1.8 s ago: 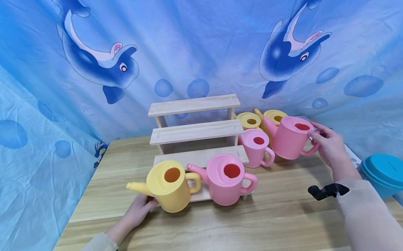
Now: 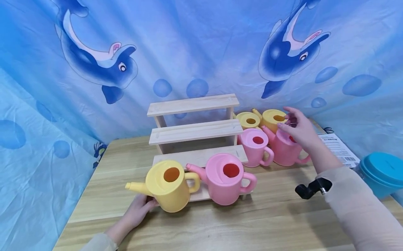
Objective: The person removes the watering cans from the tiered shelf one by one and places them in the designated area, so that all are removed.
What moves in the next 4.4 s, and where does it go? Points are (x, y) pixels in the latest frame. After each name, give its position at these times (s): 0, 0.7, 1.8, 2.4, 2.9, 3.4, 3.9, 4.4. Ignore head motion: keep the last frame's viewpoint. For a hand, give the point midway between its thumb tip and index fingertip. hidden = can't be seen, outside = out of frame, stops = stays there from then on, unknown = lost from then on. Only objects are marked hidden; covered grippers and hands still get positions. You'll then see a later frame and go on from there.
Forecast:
pink watering can: (224, 180) (224, 180) (224, 180) (226, 181) (237, 180) (252, 176) (273, 174) (287, 174)
right hand: (279, 115) (239, 137) (225, 168) (228, 170) (235, 172) (252, 166) (275, 162) (288, 160)

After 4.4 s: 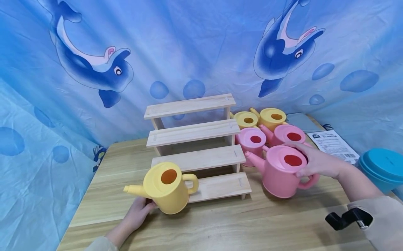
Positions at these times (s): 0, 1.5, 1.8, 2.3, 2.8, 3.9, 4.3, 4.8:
pink watering can: (283, 172) (272, 175) (265, 174) stops
right hand: (285, 158) (274, 167) (272, 156) (237, 148) (197, 155) (166, 179) (164, 177) (162, 179)

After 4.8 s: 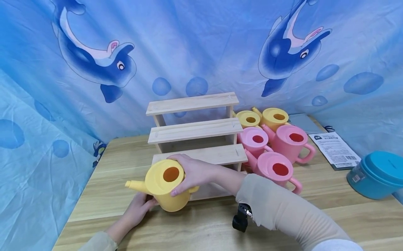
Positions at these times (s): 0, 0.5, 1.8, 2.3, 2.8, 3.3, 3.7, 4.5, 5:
yellow watering can: (168, 185) (176, 184) (213, 173) (227, 157) (247, 137) (266, 130) (284, 134) (314, 145) (320, 155)
right hand: (164, 177) (172, 176) (211, 162) (227, 145) (248, 124) (270, 115) (289, 118) (319, 129) (327, 140)

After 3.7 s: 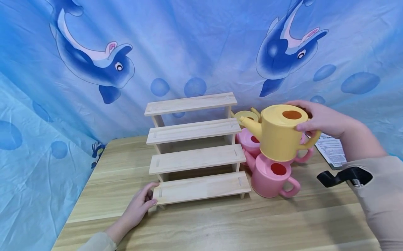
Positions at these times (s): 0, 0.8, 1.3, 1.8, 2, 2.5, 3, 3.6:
yellow watering can: (281, 133) (312, 144) (318, 155) (313, 166) (312, 167) (310, 171) stops
right hand: (286, 117) (317, 128) (325, 139) (318, 150) (317, 152) (316, 158) (316, 162) (317, 157)

